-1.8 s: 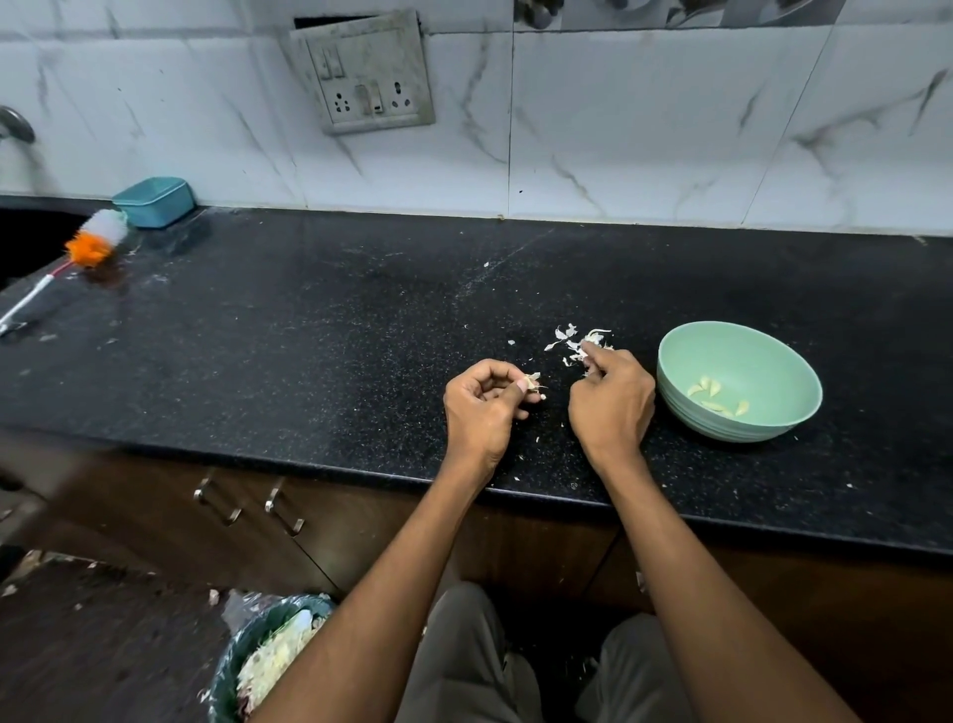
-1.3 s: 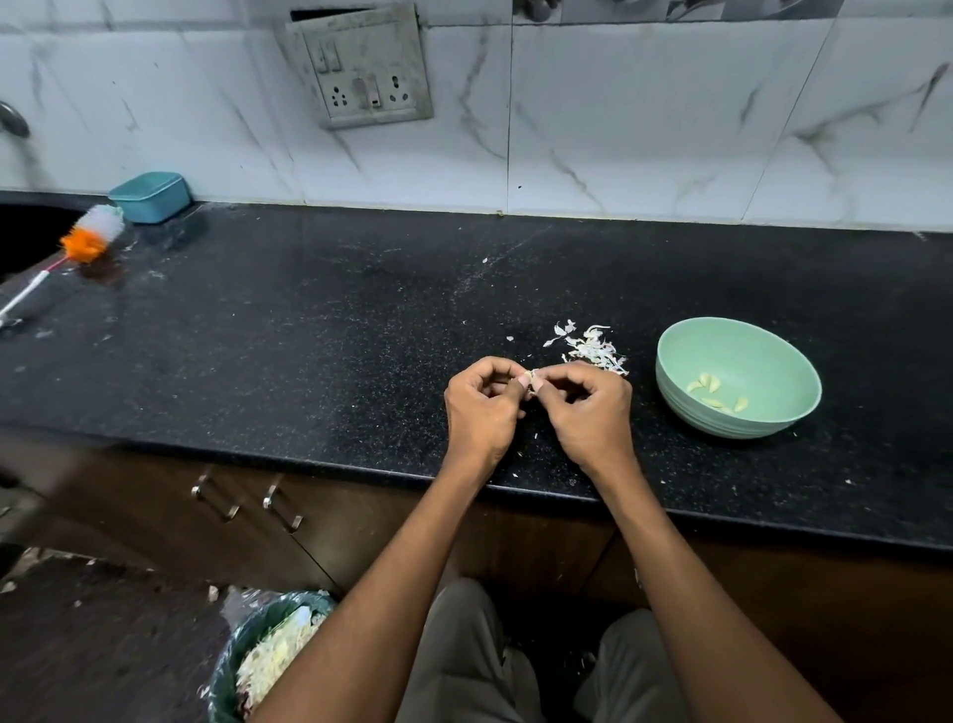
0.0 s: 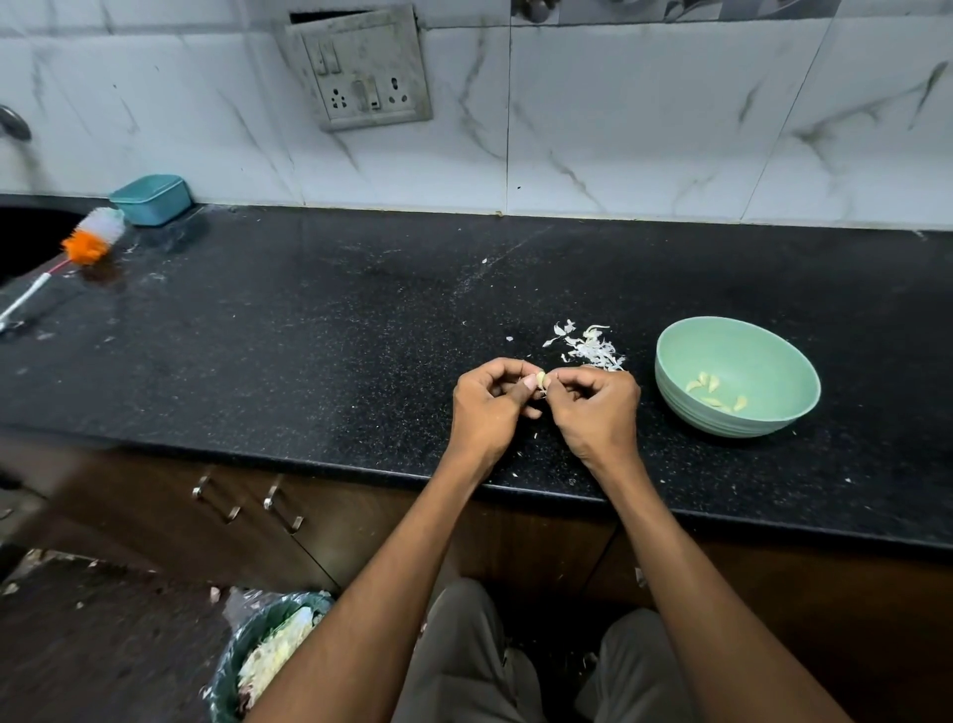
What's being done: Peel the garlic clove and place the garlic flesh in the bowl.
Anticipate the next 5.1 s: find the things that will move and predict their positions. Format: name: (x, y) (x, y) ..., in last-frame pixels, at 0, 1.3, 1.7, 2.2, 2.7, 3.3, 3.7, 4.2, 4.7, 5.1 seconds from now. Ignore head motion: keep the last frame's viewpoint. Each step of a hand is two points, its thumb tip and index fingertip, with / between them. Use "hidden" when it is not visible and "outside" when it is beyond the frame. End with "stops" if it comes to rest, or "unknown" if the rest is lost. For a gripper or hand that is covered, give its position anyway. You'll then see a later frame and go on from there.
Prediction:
small garlic clove: (541, 382) (521, 394) stops
left hand: (530, 380)/(536, 378) (506, 397)/(521, 396) (526, 381)/(527, 385) (524, 380)/(532, 393) (522, 387)/(533, 391) (513, 388)/(526, 379) (518, 387)/(526, 380) (526, 397)/(525, 387) (525, 397)/(523, 388) (524, 395)/(518, 384)
right hand: (548, 380)/(542, 380) (546, 410)/(529, 405) (539, 393)/(525, 390) (537, 393)/(520, 394) (537, 394)/(524, 389) (559, 378)/(559, 392) (596, 358)/(583, 402) (594, 388)/(579, 349) (566, 372)/(552, 352) (566, 372)/(554, 344)

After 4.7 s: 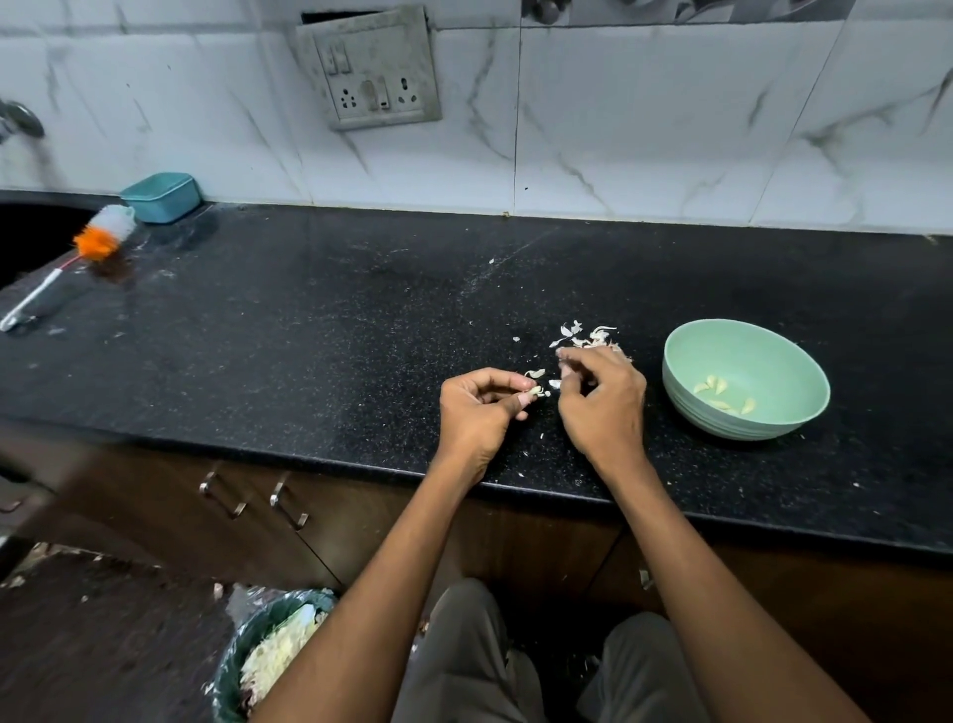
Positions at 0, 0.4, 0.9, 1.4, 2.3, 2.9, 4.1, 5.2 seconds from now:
small garlic clove: (536, 391) (534, 390) (530, 386) (529, 386) (668, 337) hidden hidden hidden
left hand: (533, 397)/(531, 389) (532, 395)/(525, 384) (523, 383)/(526, 382) (517, 382)/(525, 384) (536, 398)/(539, 392) (507, 394)/(520, 378) (536, 400)/(537, 383) (521, 391)/(531, 388)
right hand: (574, 373)/(560, 353) (574, 373)/(562, 345) (539, 390)/(531, 383) (541, 387)/(530, 378) (680, 348)/(671, 328) (593, 377)/(570, 352) (543, 379)/(545, 371) (540, 390)/(538, 395)

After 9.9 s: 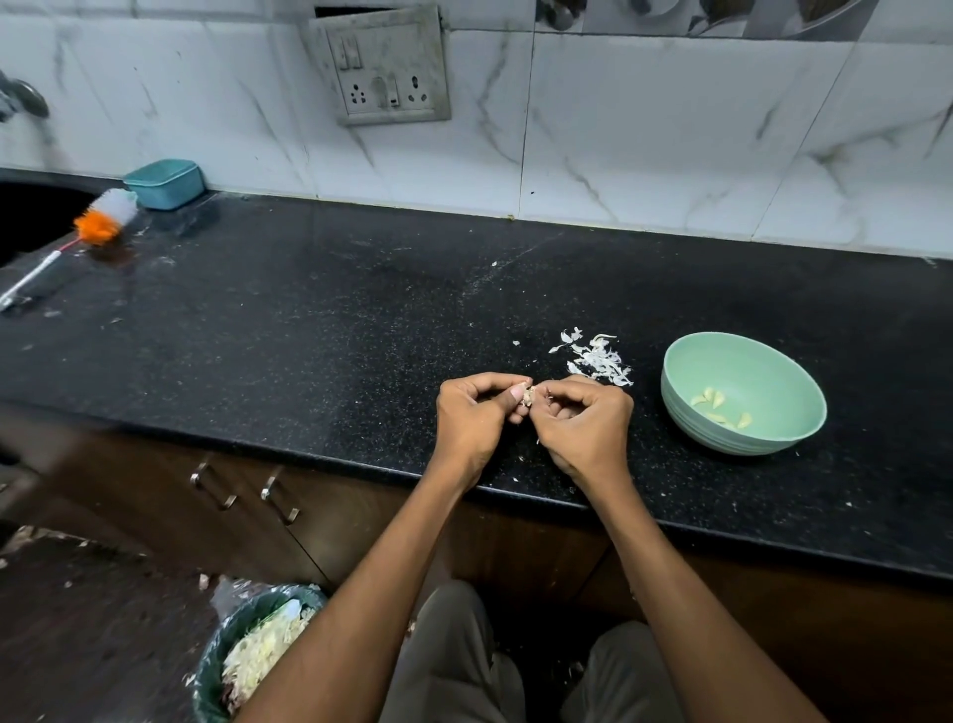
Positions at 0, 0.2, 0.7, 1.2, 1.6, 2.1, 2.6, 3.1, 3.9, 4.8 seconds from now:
right hand: (535, 396)/(530, 391) (542, 393)/(537, 385) (545, 379)/(546, 401) (591, 394)/(577, 367) (593, 382)/(579, 350) (588, 383)/(580, 364) (578, 363)/(574, 383) (582, 375)/(571, 372) (532, 397)/(529, 392) (533, 402)/(525, 401)

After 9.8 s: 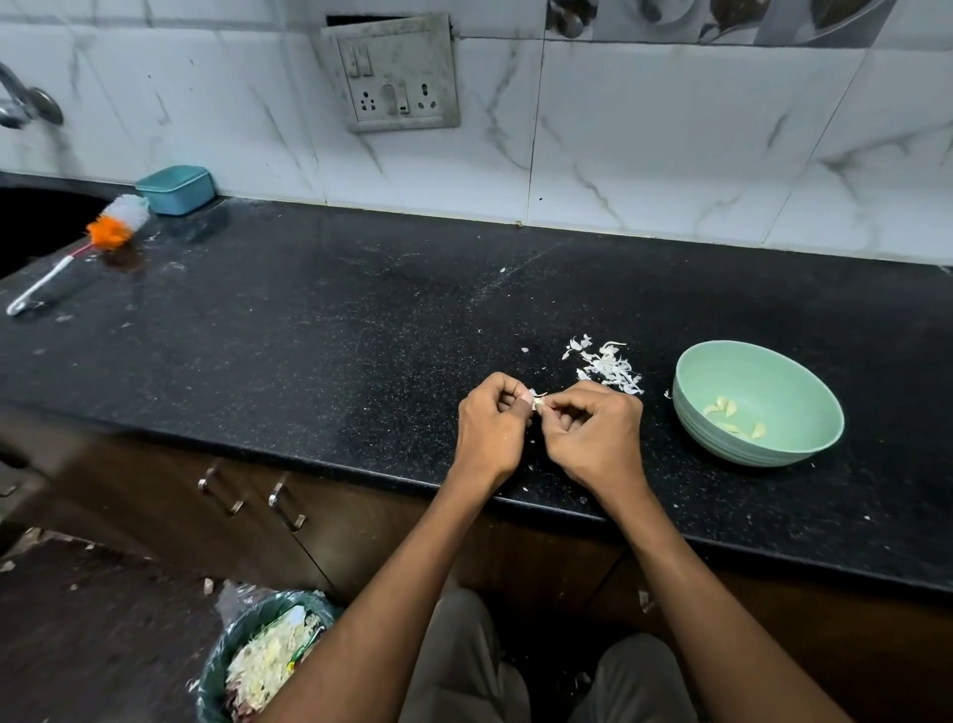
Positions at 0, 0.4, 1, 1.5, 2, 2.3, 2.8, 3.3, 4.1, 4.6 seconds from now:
left hand: (523, 397)/(528, 404) (532, 389)/(528, 406) (532, 394)/(531, 401) (523, 402)/(529, 403) (528, 405)/(533, 405) (532, 402)/(535, 407) (531, 398)/(539, 402) (523, 395)/(529, 396) (522, 390)/(528, 388) (528, 396)/(538, 386)
right hand: (545, 406)/(542, 404) (540, 413)/(541, 412) (542, 407)/(543, 423) (536, 413)/(537, 427) (540, 418)/(551, 436) (542, 408)/(553, 438) (548, 397)/(543, 413) (577, 381)/(573, 382) (556, 387)/(550, 372) (536, 409)/(533, 398)

